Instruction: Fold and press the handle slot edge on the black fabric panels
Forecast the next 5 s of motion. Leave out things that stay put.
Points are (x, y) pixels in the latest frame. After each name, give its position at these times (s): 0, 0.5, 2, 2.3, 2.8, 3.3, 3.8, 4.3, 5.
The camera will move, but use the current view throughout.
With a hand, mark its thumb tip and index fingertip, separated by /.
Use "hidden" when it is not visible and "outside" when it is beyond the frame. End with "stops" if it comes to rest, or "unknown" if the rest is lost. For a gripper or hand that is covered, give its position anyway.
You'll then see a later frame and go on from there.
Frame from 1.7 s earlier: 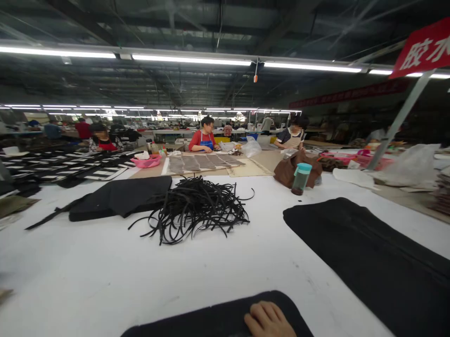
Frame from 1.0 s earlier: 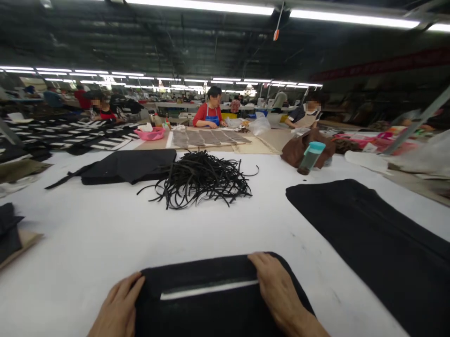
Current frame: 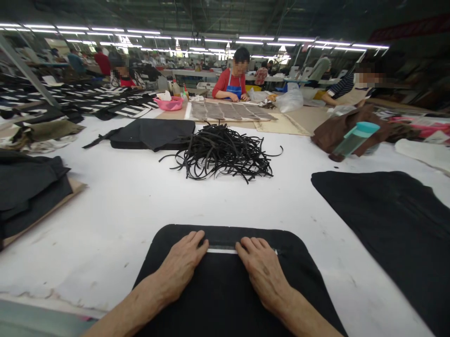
black fabric panel with handle slot: (224, 290) (207, 295) (206, 288) (213, 288) (212, 287) (213, 286) (220, 287) (224, 290) (219, 293)
left hand: (193, 253)/(210, 245) (181, 245)/(192, 249) (186, 241)/(190, 243) (187, 240)/(188, 245) (187, 237)/(190, 243) (185, 237)/(186, 242) (192, 250)/(201, 246) (201, 266)/(222, 246) (165, 260)/(183, 244)
right hand: (246, 256)/(238, 252) (235, 246)/(232, 252) (219, 243)/(216, 246) (234, 243)/(233, 249) (238, 240)/(236, 246) (237, 239)/(236, 245) (240, 238)/(237, 244) (240, 238)/(237, 243) (227, 237)/(226, 243)

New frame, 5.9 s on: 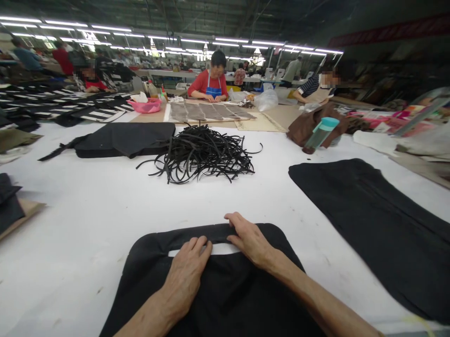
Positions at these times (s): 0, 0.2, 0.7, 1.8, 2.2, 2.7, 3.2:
black fabric panel with handle slot: (214, 292) (217, 290) (217, 291) (218, 293) (219, 292) (222, 290) (225, 288)
left hand: (191, 260)/(212, 245) (186, 261)/(210, 245) (184, 264)/(206, 246) (194, 267)/(211, 247) (197, 264)/(213, 245) (206, 260)/(224, 243) (219, 259)/(235, 240)
right hand: (234, 237)/(224, 225) (251, 241)/(242, 231) (254, 246)/(250, 244) (256, 237)/(255, 245) (259, 238)/(256, 243) (260, 240)/(255, 241) (260, 240)/(255, 239)

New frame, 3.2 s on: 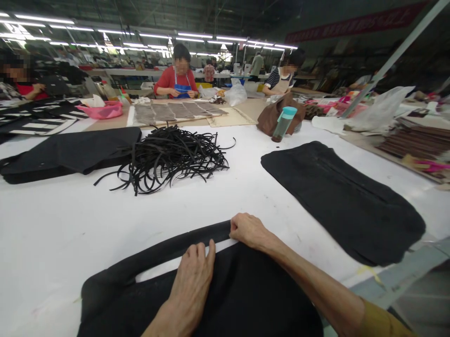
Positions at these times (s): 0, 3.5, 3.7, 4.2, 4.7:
black fabric panel with handle slot: (205, 294) (221, 232) (220, 233) (218, 233) (214, 258)
right hand: (236, 234)/(233, 235) (238, 241)/(236, 229) (238, 241)/(236, 229) (238, 240)/(238, 229) (247, 223)/(243, 223)

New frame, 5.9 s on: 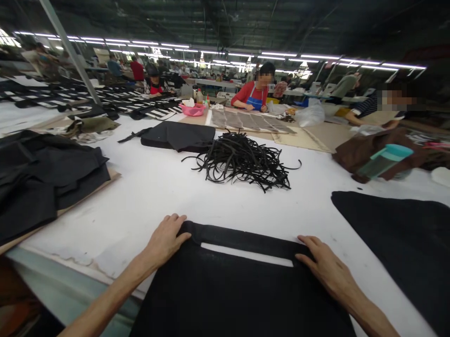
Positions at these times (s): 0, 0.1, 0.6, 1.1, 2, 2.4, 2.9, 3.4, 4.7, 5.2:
black fabric panel with handle slot: (240, 295) (241, 297) (250, 318) (257, 334) (251, 285) (251, 282) (250, 283) (247, 280) (246, 284) (253, 290)
left hand: (186, 230)/(187, 220) (185, 234)/(186, 229) (176, 270)/(178, 267) unknown
right hand: (300, 251)/(297, 238) (303, 255)/(302, 248) (313, 263)/(307, 262) (356, 276)/(348, 277) (275, 261)/(263, 249) (277, 269)/(263, 250) (259, 265)/(250, 241) (263, 277)/(258, 245) (215, 232)/(215, 230) (272, 224)/(270, 221)

